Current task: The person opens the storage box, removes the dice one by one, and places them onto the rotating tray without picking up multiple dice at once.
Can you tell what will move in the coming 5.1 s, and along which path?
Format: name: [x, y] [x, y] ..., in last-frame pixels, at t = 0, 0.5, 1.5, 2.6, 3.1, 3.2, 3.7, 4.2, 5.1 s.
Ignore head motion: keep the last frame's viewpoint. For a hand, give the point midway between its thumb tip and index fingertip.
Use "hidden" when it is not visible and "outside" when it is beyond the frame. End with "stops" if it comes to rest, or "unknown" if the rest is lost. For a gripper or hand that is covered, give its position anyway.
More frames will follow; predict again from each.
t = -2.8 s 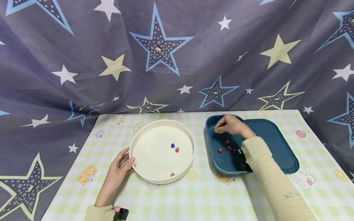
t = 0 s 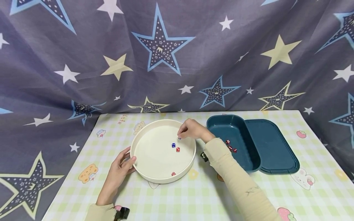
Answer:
red die: [228, 142] [228, 142] [228, 142] [228, 142] [228, 142] [228, 142] [228, 142] [228, 142] [220, 137]
right hand: [174, 136] [172, 139] [185, 132] [209, 129] [215, 132] [216, 133] [220, 136] [218, 139] [214, 136]

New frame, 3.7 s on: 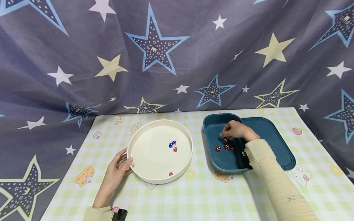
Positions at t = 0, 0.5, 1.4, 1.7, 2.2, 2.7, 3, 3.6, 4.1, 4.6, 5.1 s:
red die: [225, 140] [224, 140] [217, 136] [215, 132] [211, 128] [203, 128] [198, 127] [189, 133] [184, 136] [180, 140] [178, 144]
right hand: [216, 135] [214, 138] [210, 135] [209, 130] [206, 127] [197, 125] [192, 126] [183, 131] [178, 133] [174, 138] [172, 141]

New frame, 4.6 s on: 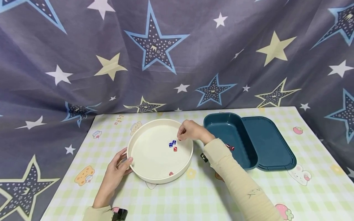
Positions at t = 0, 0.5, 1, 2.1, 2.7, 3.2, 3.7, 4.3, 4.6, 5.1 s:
red die: [218, 149] [218, 149] [218, 149] [218, 149] [218, 149] [218, 149] [218, 149] [218, 148] [217, 147] [214, 143]
right hand: [174, 138] [173, 141] [173, 141] [190, 136] [202, 136] [209, 140] [211, 145] [212, 148] [212, 146] [209, 142]

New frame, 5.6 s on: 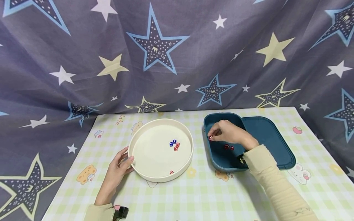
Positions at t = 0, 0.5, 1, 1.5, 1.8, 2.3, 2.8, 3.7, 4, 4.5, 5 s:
red die: [210, 138] [196, 140] [185, 149] [178, 155] [175, 158] stops
right hand: [205, 138] [191, 141] [180, 148] [173, 154] [170, 158] [170, 157] [171, 154] [192, 148] [199, 146] [206, 143] [212, 142]

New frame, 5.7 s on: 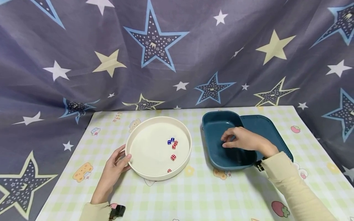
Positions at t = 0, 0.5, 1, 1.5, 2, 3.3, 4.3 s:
red die: [224, 145] [224, 145] [224, 145] [222, 147] [220, 144] [213, 149] [192, 151]
right hand: [217, 143] [218, 145] [217, 147] [216, 148] [213, 146] [206, 150] [184, 152]

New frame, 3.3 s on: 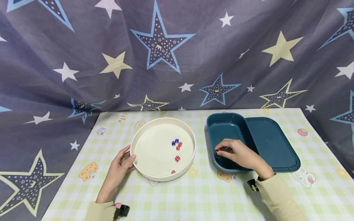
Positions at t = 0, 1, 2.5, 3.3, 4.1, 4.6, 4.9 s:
red die: [218, 151] [197, 152] [182, 159] stops
right hand: [211, 152] [188, 154] [181, 155] [203, 150] [220, 148] [223, 147] [223, 147]

